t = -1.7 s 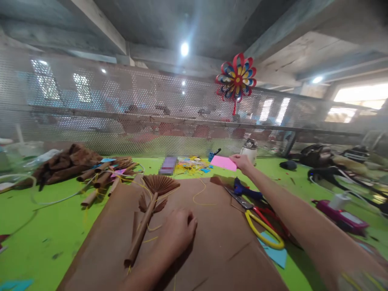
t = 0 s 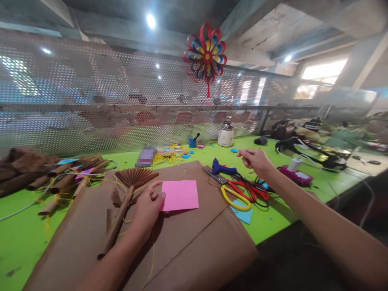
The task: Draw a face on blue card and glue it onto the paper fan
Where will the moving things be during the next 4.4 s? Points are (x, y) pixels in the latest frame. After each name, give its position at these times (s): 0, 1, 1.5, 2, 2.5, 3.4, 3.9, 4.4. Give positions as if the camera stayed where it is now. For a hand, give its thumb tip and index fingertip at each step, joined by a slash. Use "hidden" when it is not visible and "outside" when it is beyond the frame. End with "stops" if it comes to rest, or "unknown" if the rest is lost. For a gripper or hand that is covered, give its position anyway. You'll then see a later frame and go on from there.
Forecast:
pink paper sheet: (179, 195) (186, 193) (186, 193) (188, 177) (175, 186) (173, 184) stops
light blue card: (242, 212) (240, 207) (264, 217) (237, 194) (193, 185) (184, 199) (186, 204) (190, 199)
left hand: (169, 192)/(164, 182) (178, 198)/(176, 191) (179, 198)/(176, 193) (187, 189)/(186, 180) (174, 185)/(175, 188) (178, 193)/(177, 202) (179, 194)/(180, 204) (184, 192)/(189, 195)
right hand: (239, 150)/(239, 157) (250, 221)/(251, 224) (288, 226)/(288, 230) (257, 202)/(256, 203) (208, 188)/(204, 191) (196, 197)/(189, 189) (191, 200)/(189, 192) (190, 204)/(188, 184)

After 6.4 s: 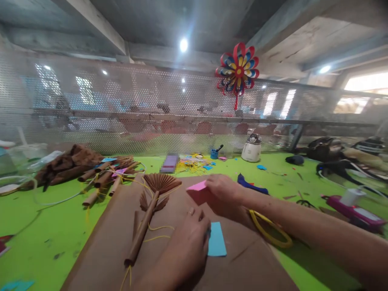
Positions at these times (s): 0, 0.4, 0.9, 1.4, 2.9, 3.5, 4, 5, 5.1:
pink paper sheet: (198, 188) (273, 198) (337, 287) outside (294, 272) stops
light blue card: (216, 239) (216, 239) (216, 239) (216, 239) (216, 240) (211, 216) (214, 216) (215, 220) (215, 220)
left hand: (207, 233)/(211, 236) (217, 240)/(211, 234) (216, 237)/(212, 231) (214, 247)/(213, 222) (210, 247)/(215, 217) (212, 212)/(209, 218) (214, 210)/(214, 215) (210, 210)/(216, 216) (210, 211)/(215, 217)
right hand: (211, 191)/(209, 191) (290, 200)/(281, 198) outside outside (245, 236)/(235, 226) (217, 216)/(209, 204) (224, 212)/(214, 203) (227, 222)/(214, 207) (226, 222)/(213, 204)

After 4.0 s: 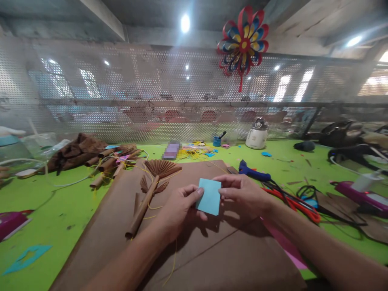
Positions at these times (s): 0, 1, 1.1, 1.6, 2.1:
light blue card: (209, 196) (209, 199) (209, 199) (216, 211) (209, 187)
left hand: (209, 191)/(209, 196) (205, 191)/(211, 196) (205, 191)/(210, 197) (215, 195)/(212, 205) (210, 185)/(214, 189)
right hand: (220, 193)/(210, 184) (220, 201)/(209, 187) (220, 201)/(208, 185) (220, 198)/(214, 195) (225, 190)/(221, 189)

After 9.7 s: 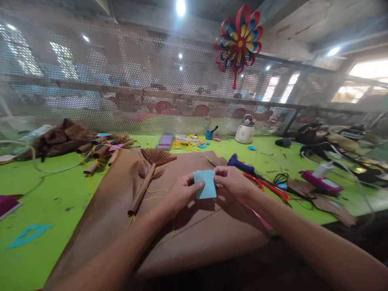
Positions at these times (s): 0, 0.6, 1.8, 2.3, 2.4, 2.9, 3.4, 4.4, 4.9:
light blue card: (205, 184) (201, 181) (202, 191) (203, 201) stops
light blue card offcut: hidden (269, 213) (255, 212) stops
small blue jar: (209, 135) (209, 135) (209, 135) (206, 135) (205, 134) (204, 132) (205, 172) (209, 171) (209, 171)
blue and black marker pen: (215, 129) (215, 129) (215, 129) (211, 128) (210, 128) (212, 124) (212, 159) (214, 161) (229, 152)
left hand: (209, 183)/(210, 179) (210, 185)/(207, 181) (200, 191)/(197, 169) unknown
right hand: (207, 176)/(212, 179) (264, 205)/(263, 201) (238, 154)/(239, 159) unknown

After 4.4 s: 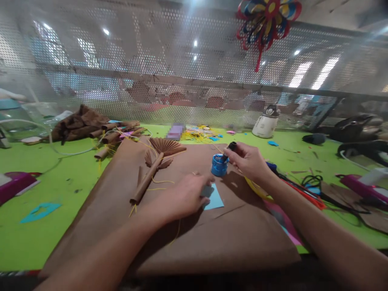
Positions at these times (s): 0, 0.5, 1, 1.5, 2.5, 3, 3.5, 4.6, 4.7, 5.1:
blue and black marker pen: (228, 153) (249, 143) (249, 161) (239, 169) (226, 172) (225, 173) (225, 172) (227, 173) (227, 173) (224, 176)
left hand: (206, 200)/(213, 186) (210, 203)/(217, 175) (208, 207)/(218, 180) (208, 206)/(212, 195) (206, 205)/(210, 177) (206, 206)/(210, 174) (207, 207)/(210, 176) (207, 206)/(209, 172) (207, 206)/(210, 172) (208, 206)/(211, 175)
right hand: (224, 151)/(230, 157) (258, 132)/(254, 138) (251, 151)/(253, 151) (234, 161)/(235, 165) (226, 167)/(228, 170) (224, 167)/(226, 172) (225, 166)/(227, 169) (225, 166)/(228, 171) (225, 166)/(228, 172) (224, 170)/(226, 175)

